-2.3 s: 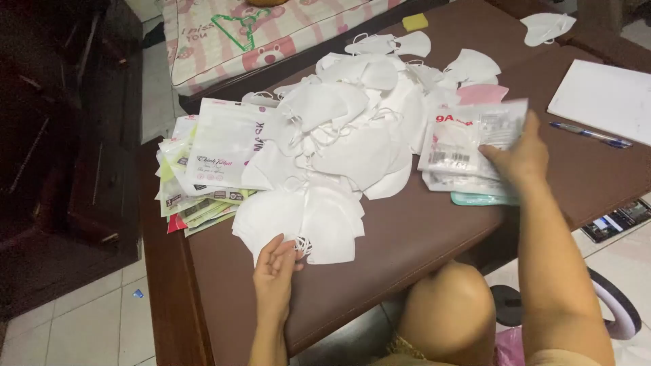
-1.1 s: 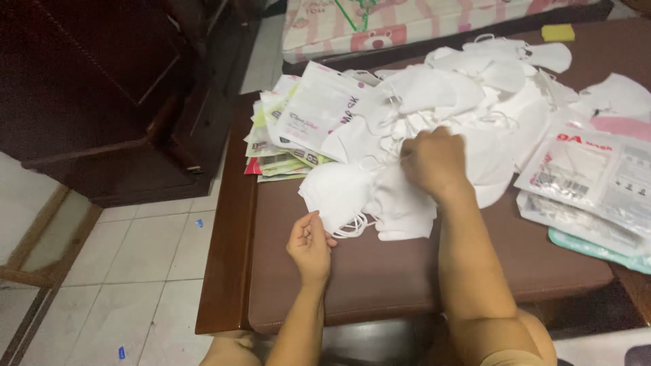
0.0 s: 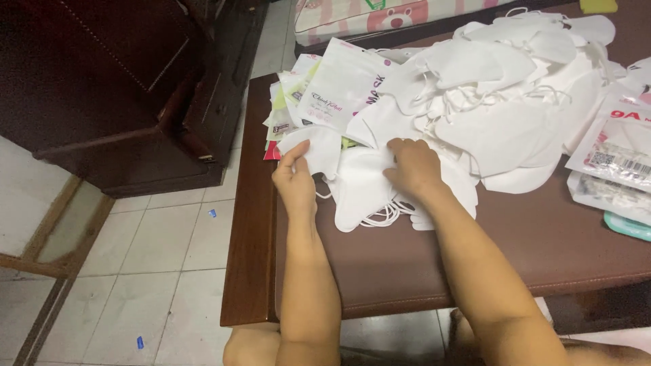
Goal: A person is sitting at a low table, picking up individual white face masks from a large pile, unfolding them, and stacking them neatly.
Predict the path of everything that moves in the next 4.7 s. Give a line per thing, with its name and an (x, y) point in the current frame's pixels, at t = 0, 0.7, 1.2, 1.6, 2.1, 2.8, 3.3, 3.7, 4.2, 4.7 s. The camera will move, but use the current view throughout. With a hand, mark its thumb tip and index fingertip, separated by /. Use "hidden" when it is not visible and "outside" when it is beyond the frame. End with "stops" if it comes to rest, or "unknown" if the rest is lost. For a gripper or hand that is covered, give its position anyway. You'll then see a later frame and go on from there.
stack of white masks: (313, 150) (350, 164) (309, 150) (318, 152) (305, 152) (353, 167) (356, 170) (352, 177) (365, 174) (313, 152)
white folded mask: (363, 185) (354, 165) (312, 153) (318, 154) (307, 151) hidden hidden hidden hidden hidden
white folded mask: hidden hidden (362, 185) (362, 185) (366, 174) (354, 164) hidden hidden hidden hidden
left hand: (303, 159)/(307, 142) (323, 146)/(337, 151) (301, 156)/(271, 141) (306, 157)/(313, 143) (292, 157)/(296, 141) (338, 152)/(342, 155) (346, 153)/(348, 157) (339, 152)/(343, 152) (339, 154)/(343, 141) (293, 151)/(258, 131)
right hand: (392, 171)/(393, 146) (374, 145)/(373, 141) (378, 169)/(382, 145) (380, 168)/(382, 148) (389, 147)/(389, 142) (371, 144)/(372, 128) (372, 147)/(375, 131) (397, 128)/(398, 118) (386, 138)/(388, 129) (380, 143)/(382, 133)

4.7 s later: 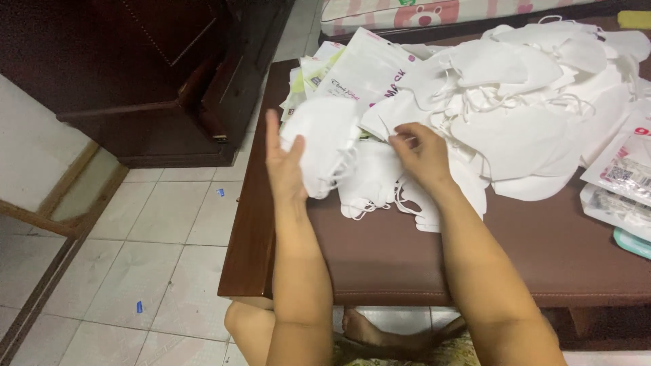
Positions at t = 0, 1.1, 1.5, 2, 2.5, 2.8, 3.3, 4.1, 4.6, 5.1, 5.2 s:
stack of white masks: (323, 140) (335, 155) (325, 148) (298, 142) (350, 172) (317, 150) (311, 148) (334, 164) (314, 155) (356, 165) (358, 166)
white folded mask: (368, 175) (380, 144) (328, 145) (300, 140) hidden hidden hidden hidden hidden hidden hidden
white folded mask: hidden hidden (367, 185) (379, 157) (353, 166) (318, 147) (311, 145) hidden hidden hidden hidden
white folded mask: hidden hidden hidden hidden hidden (362, 184) (381, 145) (334, 166) (317, 158) hidden hidden
white folded mask: hidden hidden hidden hidden hidden hidden (350, 191) (350, 191) (362, 174) (355, 165) (358, 172)
left hand: (303, 137)/(271, 112) (318, 134)/(325, 133) (312, 141)/(296, 126) (284, 145)/(283, 130) (341, 149)/(339, 156) (300, 144)/(270, 120) (294, 150)/(305, 139) (320, 145)/(316, 145) (298, 141)/(297, 142) (326, 131)/(335, 142) (354, 145)/(346, 145)
right hand: (392, 140)/(396, 130) (401, 134)/(400, 132) (380, 162)/(383, 146) (399, 146)/(402, 143) (372, 153)/(376, 144) (376, 176)/(380, 149) (410, 135)/(410, 130) (375, 157)/(378, 145) (391, 155)/(391, 151) (383, 152)/(392, 121) (379, 160)/(385, 123)

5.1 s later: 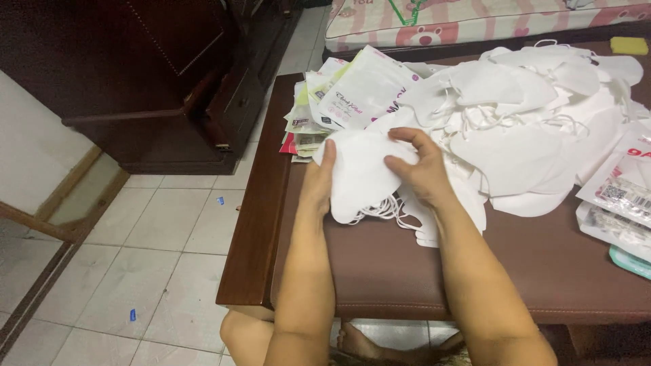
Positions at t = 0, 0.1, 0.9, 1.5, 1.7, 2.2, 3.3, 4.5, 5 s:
stack of white masks: (358, 173) (359, 174) (362, 172) (359, 172) (359, 173) (359, 172) (379, 197) (369, 189) (377, 193)
white folded mask: hidden hidden (518, 153) (518, 153) (518, 153) (514, 146) (397, 192) (423, 182) (415, 203)
left hand: (330, 140)/(337, 150) (357, 154)/(348, 153) (355, 156)/(342, 148) (354, 157)/(340, 149) (353, 158)/(341, 149) (352, 159)/(338, 148) (379, 172)/(376, 166) (370, 170)/(365, 162) (371, 164)/(369, 164)
right hand: (385, 161)/(394, 132) (380, 169)/(387, 133) (516, 200)/(517, 162) (499, 198)/(503, 165) (506, 203)/(502, 162) (526, 181)/(512, 164) (388, 162)/(393, 149) (440, 135)/(449, 136) (422, 159)/(424, 155)

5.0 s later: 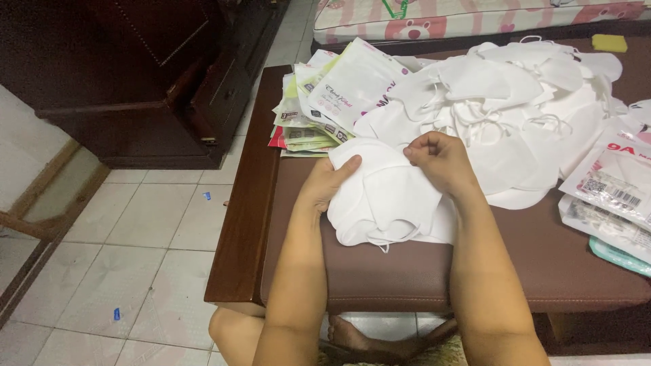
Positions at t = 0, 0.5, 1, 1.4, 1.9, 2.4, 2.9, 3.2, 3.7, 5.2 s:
stack of white masks: (364, 188) (356, 176) (362, 192) (357, 183) (372, 181) (348, 166) (337, 158) (353, 171) (366, 166) (333, 145)
white folded mask: (402, 198) (415, 226) (400, 208) (407, 154) (377, 174) (353, 159) hidden hidden hidden hidden
white folded mask: (437, 213) (437, 213) (437, 213) (437, 213) (437, 213) (424, 214) (426, 118) (374, 137) (385, 144) (344, 131)
left hand: (359, 159)/(357, 159) (350, 153)/(347, 156) (370, 177)/(364, 172) (356, 157)/(354, 156) (367, 166)/(359, 161) (336, 149)/(330, 142) (329, 143)/(319, 141) (352, 148)/(342, 145) (370, 159)/(365, 156) (317, 141)/(310, 133)
right hand: (408, 154)/(411, 151) (404, 192)/(403, 170) (389, 176)/(394, 165) (458, 113)/(443, 125) (414, 130)/(413, 135) (422, 197)/(418, 180) (465, 120)/(471, 123) (402, 153)/(408, 152) (385, 163)/(404, 110) (394, 161)/(404, 134)

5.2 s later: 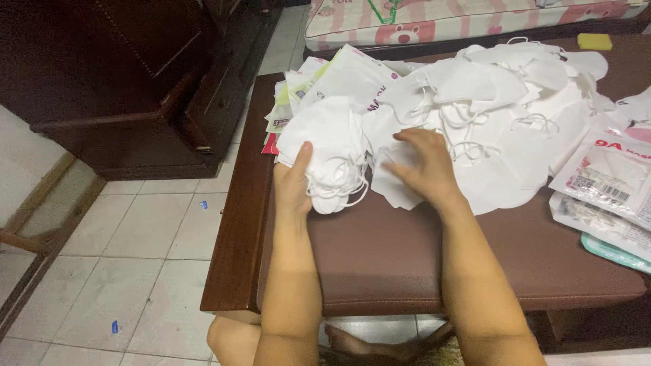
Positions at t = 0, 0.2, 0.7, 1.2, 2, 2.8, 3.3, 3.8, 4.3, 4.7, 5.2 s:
stack of white masks: (325, 150) (344, 162) (339, 156) (363, 162) (363, 154) (349, 167) (358, 173) (361, 162) (372, 177) (362, 173) (290, 139)
white folded mask: (395, 178) (395, 178) (412, 120) (366, 147) hidden hidden hidden hidden hidden hidden hidden
white folded mask: (478, 81) (478, 81) (478, 81) (478, 81) (463, 72) (381, 137) (356, 158) (363, 146) (393, 146) (367, 158) (291, 128)
left hand: (309, 147)/(303, 140) (330, 152)/(320, 145) (330, 149)/(316, 147) (362, 159)/(342, 151) (353, 153)/(339, 137) (347, 162)/(334, 140) (349, 168)/(346, 150) (352, 176)/(344, 142) (351, 166)/(338, 140) (335, 151)/(346, 150) (272, 140)/(271, 134)
right hand: (387, 164)/(395, 137) (395, 178)/(392, 145) (419, 132)/(441, 116) (379, 155)/(383, 154) (456, 77)/(498, 52) (411, 134)/(409, 128) (382, 151)/(385, 145) (390, 143)/(392, 138) (429, 125)/(426, 126) (388, 141)/(392, 143) (371, 166)/(376, 147)

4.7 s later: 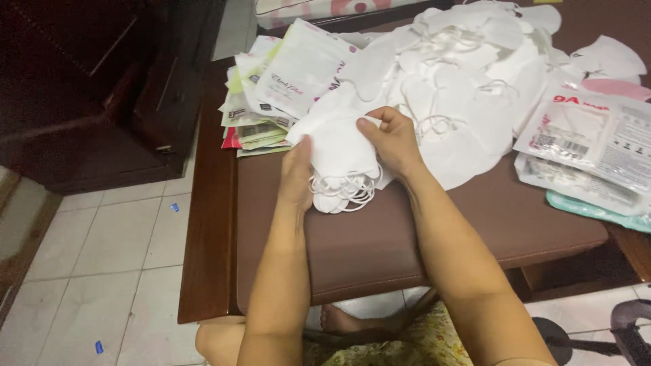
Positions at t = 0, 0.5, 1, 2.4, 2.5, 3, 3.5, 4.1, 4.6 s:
stack of white masks: (338, 158) (257, 128) (277, 134) (316, 145) (291, 138) (285, 146) (286, 151) (328, 161) (289, 141)
white folded mask: (341, 142) (256, 116) hidden hidden hidden hidden hidden hidden hidden
white folded mask: hidden (334, 154) (339, 160) (316, 137) (293, 128) hidden hidden hidden hidden
white folded mask: hidden hidden hidden (324, 173) (324, 173) (324, 173) (327, 158) (294, 159) (259, 138)
left hand: (306, 137)/(319, 135) (237, 131)/(235, 124) (255, 129)/(249, 124) (298, 130)/(293, 132) (272, 128)/(267, 129) (273, 137)/(268, 118) (271, 147)/(279, 135) (310, 135)/(308, 135) (255, 132)/(254, 133)
right hand: (362, 122)/(366, 123) (346, 149)/(350, 129) (352, 148)/(355, 133) (365, 120)/(365, 106) (365, 125)/(370, 108) (363, 154)/(367, 115) (373, 130)/(382, 125) (354, 125)/(359, 126) (353, 148)/(352, 124)

